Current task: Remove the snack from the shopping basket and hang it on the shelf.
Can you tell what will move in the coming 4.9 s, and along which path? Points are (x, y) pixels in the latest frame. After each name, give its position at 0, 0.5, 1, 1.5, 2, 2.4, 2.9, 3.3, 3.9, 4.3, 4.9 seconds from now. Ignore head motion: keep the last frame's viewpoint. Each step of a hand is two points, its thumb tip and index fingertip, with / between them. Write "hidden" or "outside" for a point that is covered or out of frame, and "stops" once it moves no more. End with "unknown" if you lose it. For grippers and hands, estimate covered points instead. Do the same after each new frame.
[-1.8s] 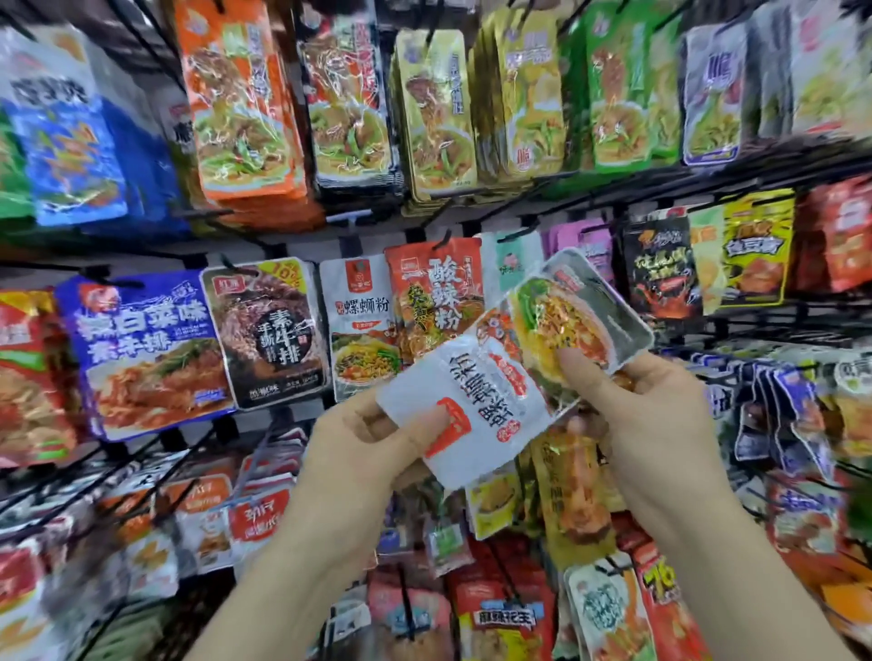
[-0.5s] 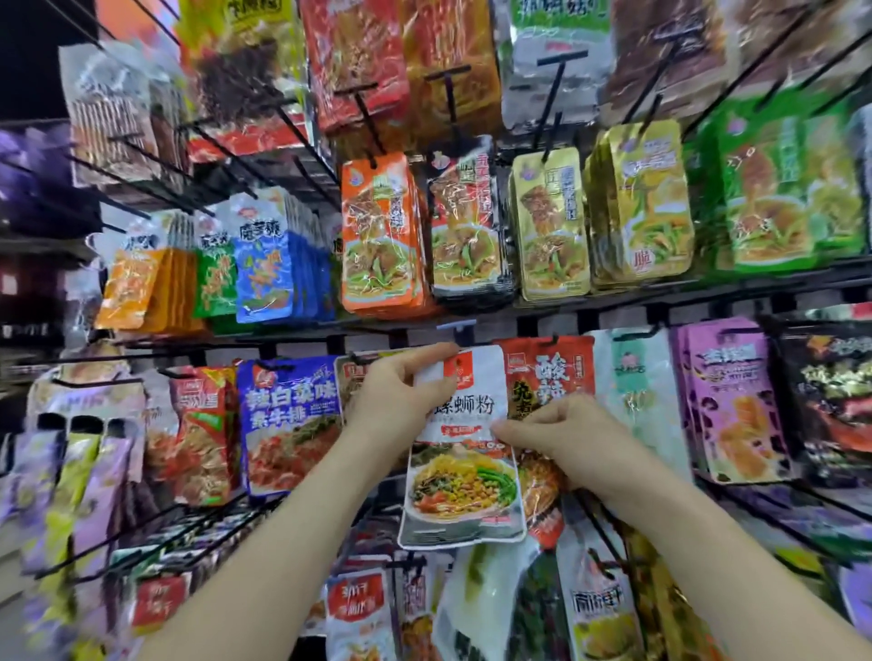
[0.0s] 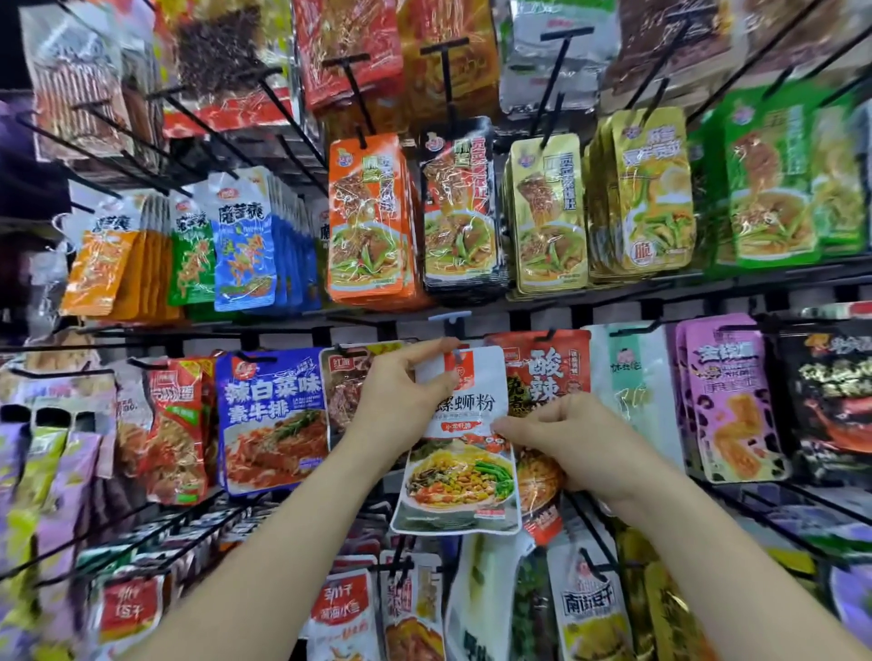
white noodle snack packet: (459, 440) (446, 429) (461, 416) (454, 357) stops
red noodle snack packet: (541, 488) (559, 487) (580, 478) (581, 464) (548, 497) (543, 480) (602, 471) (605, 437) (614, 420) (596, 445) (567, 419)
white and mint-green snack packet: (484, 600) (518, 598) (573, 602) (553, 596) outside outside (492, 607) (462, 585) (513, 603) (460, 523) (453, 520)
left hand: (459, 369)/(462, 340) (443, 370)/(449, 331) (447, 378)/(435, 344) (580, 509)/(558, 447) (544, 510)/(527, 491) (561, 533)/(536, 512) (489, 495)/(516, 486) (528, 474)/(519, 451) (534, 456)/(541, 482) (528, 381)/(514, 412) (514, 368)/(497, 407)
right hand: (485, 423)/(500, 461) (547, 476)/(546, 435) (598, 497)/(586, 412) (596, 511)/(587, 423) (644, 630)/(588, 499) (609, 541)/(634, 465) (607, 416)/(601, 415) (646, 360)/(651, 359) (698, 442)/(712, 427) (585, 370)/(587, 366) (554, 323)/(558, 335)

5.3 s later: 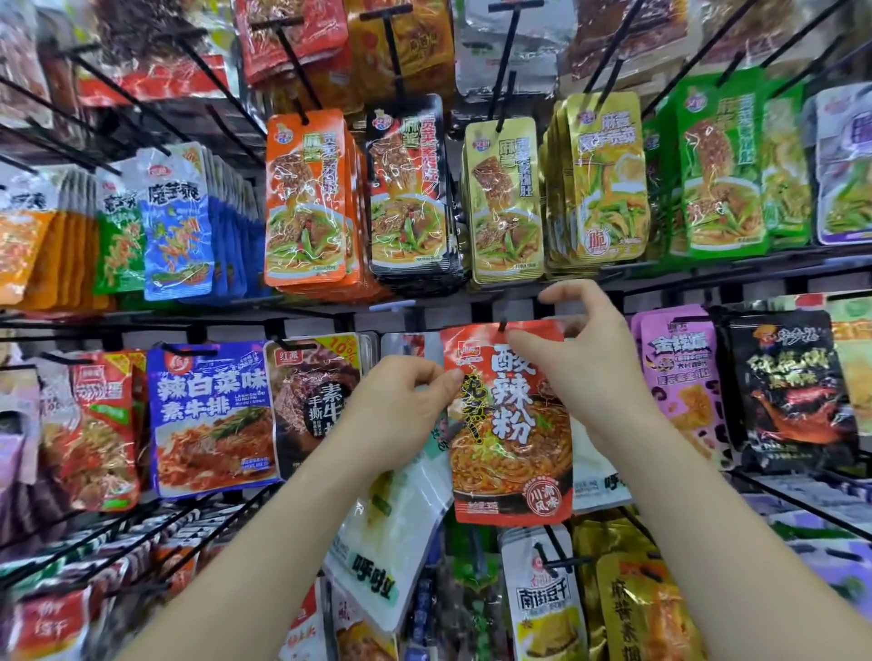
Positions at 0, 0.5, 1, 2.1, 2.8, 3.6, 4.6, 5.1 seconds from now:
red noodle snack packet: (508, 423) (500, 403) (502, 385) (502, 385) (502, 385) (502, 385) hidden hidden
white and mint-green snack packet: (391, 518) (397, 527) (435, 514) (644, 421) (601, 417) (597, 414) hidden hidden
left hand: (458, 365)/(438, 407) (410, 423)/(439, 379) (431, 433)/(418, 365) (598, 345)/(603, 293) (601, 446)/(577, 369) (561, 469)/(572, 443) unknown
right hand: (505, 331)/(535, 297) (494, 358)/(524, 318) (463, 473)/(472, 402) (639, 345)/(633, 302) (599, 392)/(602, 315) (651, 449)/(633, 437) unknown

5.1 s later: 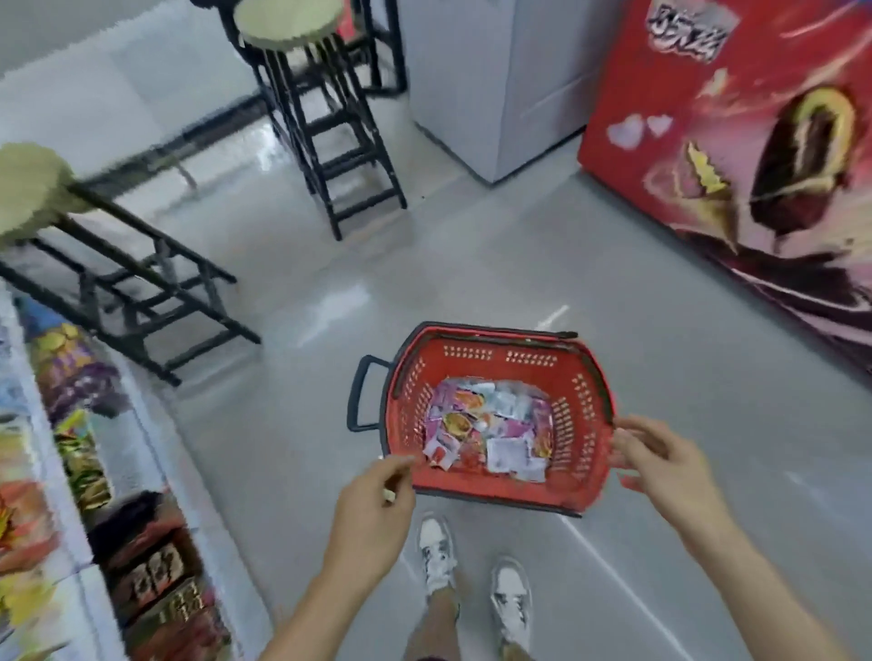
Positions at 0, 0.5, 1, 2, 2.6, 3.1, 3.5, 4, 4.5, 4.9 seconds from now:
pink snack packet: hidden (462, 403) (462, 403) (452, 403) (441, 401) hidden hidden hidden (527, 165) (47, 305)
white noodle snack packet: hidden hidden hidden (522, 412) (529, 394) (548, 386) (593, 352) (627, 300) (576, 102) outside
red noodle snack packet: hidden hidden hidden hidden (555, 419) (554, 425) (579, 423) (613, 391) (613, 270) (231, 472)
white and mint-green snack packet: hidden hidden hidden (484, 390) (493, 385) (498, 374) (489, 342) (482, 292) (609, 170) hidden
white and mint-green snack packet: hidden hidden hidden (532, 439) (532, 423) (526, 417) (538, 384) (559, 350) hidden hidden
white and mint-green snack packet: hidden hidden hidden hidden (449, 398) (454, 387) (453, 412) (556, 441) (556, 441) hidden
left hand: (412, 478)/(430, 462) (480, 422)/(483, 407) (476, 429)/(482, 418) (478, 430)/(489, 395) (482, 390)/(471, 387) (478, 378)/(473, 377) (467, 349)/(471, 350) (460, 283)/(463, 320) (599, 241)/(579, 218) (435, 289)/(408, 203)
right hand: (613, 441)/(605, 428) (516, 410)/(519, 400) (492, 430)/(497, 397) (538, 411)/(536, 400) (542, 399)/(544, 377) (559, 395)/(564, 360) (605, 383)/(592, 371) (644, 343)/(627, 325) (608, 193)/(588, 156) (226, 136)/(174, 122)

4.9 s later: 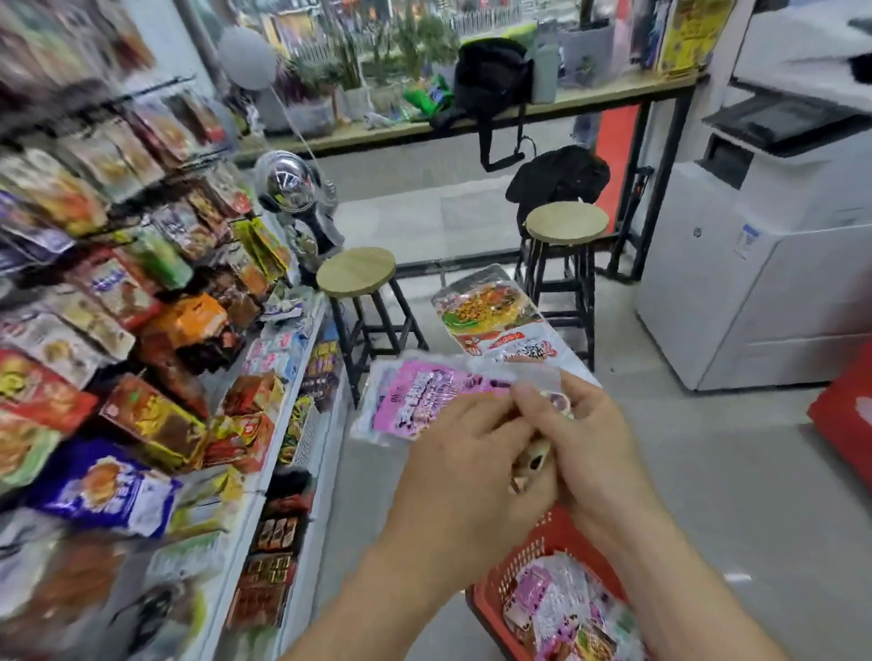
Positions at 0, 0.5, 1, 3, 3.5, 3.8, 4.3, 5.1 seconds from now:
pink snack packet: (450, 406) (100, 353) outside outside outside outside outside outside
white noodle snack packet: (507, 327) (30, 254) outside outside outside outside outside hidden
red noodle snack packet: (451, 470) (118, 423) outside hidden hidden hidden outside outside
white and mint-green snack packet: (371, 402) (126, 386) outside outside outside outside outside outside
left hand: (539, 452)/(546, 422) (112, 336)/(49, 309) outside outside outside outside outside outside
right hand: (505, 382)/(496, 380) (81, 306)/(66, 325) outside outside outside outside outside outside

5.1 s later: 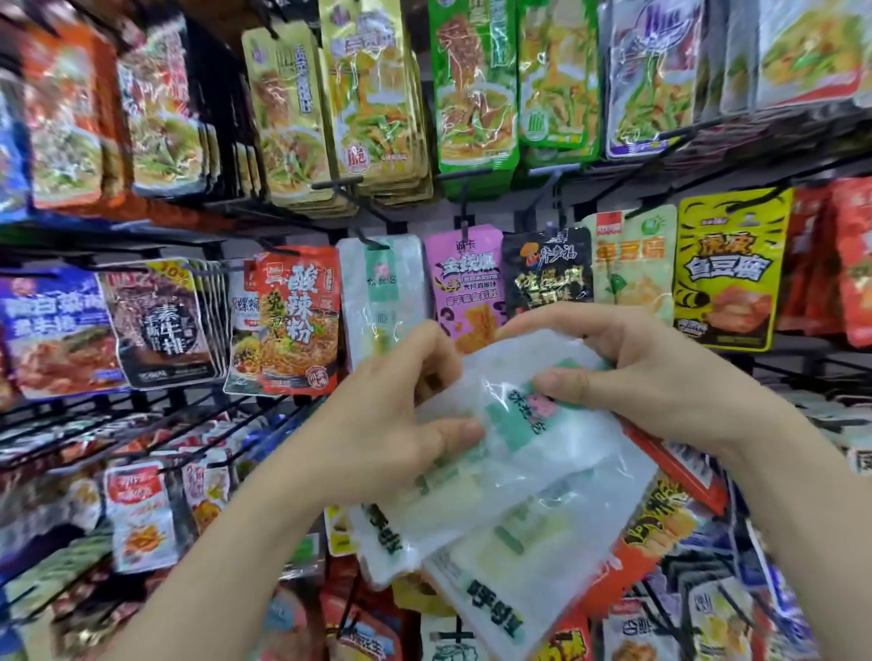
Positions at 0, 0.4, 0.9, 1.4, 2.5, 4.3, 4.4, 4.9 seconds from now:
red noodle snack packet: (661, 511) (645, 487) (454, 389) (287, 393) outside (144, 395) (147, 397) (205, 386)
white and mint-green snack packet: (484, 457) (471, 551) (335, 530) (163, 529) (55, 479) (48, 521) (48, 522) (83, 489)
white and mint-green snack packet: (545, 545) (580, 544) (416, 443) (244, 480) (113, 496) hidden hidden hidden
left hand: (492, 432)/(457, 376) (507, 525)/(515, 474) (363, 469)/(342, 404) (206, 460)/(156, 404) (160, 397)/(118, 378) (193, 513)/(176, 540) (190, 497)/(165, 528) (144, 434)/(127, 409)
right hand: (535, 386)/(500, 345) (457, 401)/(453, 328) (429, 398)/(428, 404) (332, 374)/(320, 394) (194, 314)/(182, 342) (197, 385)/(213, 348) (219, 386)/(217, 346) (290, 308)/(280, 310)

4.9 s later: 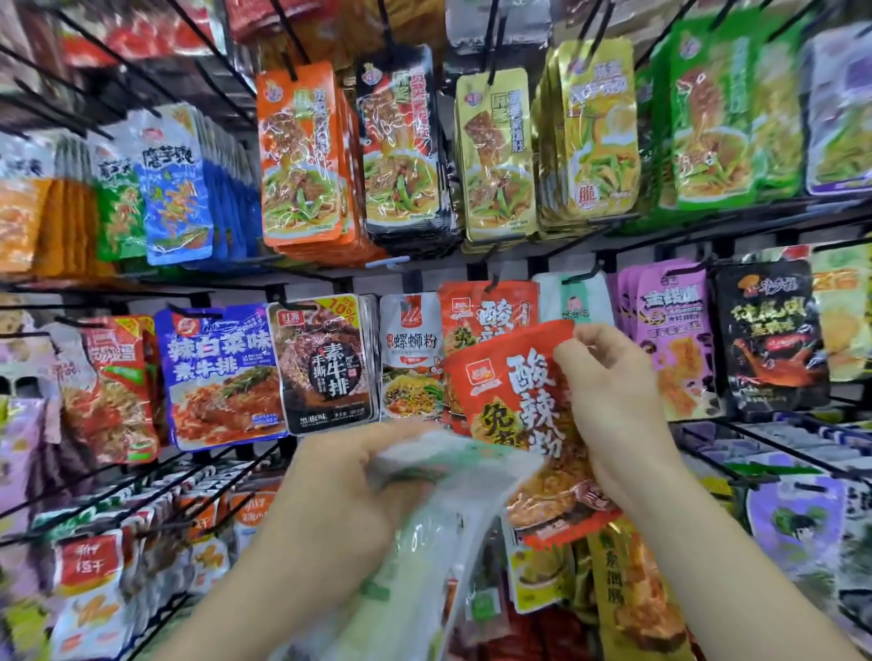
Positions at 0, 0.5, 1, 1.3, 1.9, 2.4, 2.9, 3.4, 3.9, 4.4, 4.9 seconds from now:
white noodle snack packet: hidden hidden hidden hidden hidden (466, 484) (534, 424) (553, 476) (511, 487) (591, 485) (768, 440)
red noodle snack packet: (534, 429) (510, 345) (501, 344) (501, 356) (488, 328) (488, 299) stops
white and mint-green snack packet: (416, 552) (400, 457) (405, 450) (403, 448) (430, 452) (404, 436) (469, 418) (467, 452) (425, 481) (497, 462) (604, 374)
white and mint-green snack packet: hidden hidden hidden hidden hidden hidden (520, 341) (546, 338) (499, 350) (586, 338) (762, 295)
left hand: (434, 485)/(465, 458) (433, 385)/(483, 326) (439, 385)/(472, 297) (442, 389)/(470, 295) (463, 404)/(475, 320) (430, 386)/(420, 328) (468, 363)/(428, 322) (477, 395)/(401, 311) (413, 414)/(407, 359) (493, 376)/(485, 329) (593, 304)/(570, 259)
right hand: (548, 344)/(542, 346) (523, 262)/(513, 273) (508, 261)/(502, 281) (512, 274)/(504, 296) (491, 289)/(531, 278) (498, 329)/(507, 318) (498, 417)/(535, 349) (514, 414)/(570, 339) (476, 436)/(459, 416) (547, 442)/(553, 413) (736, 415)/(720, 364)

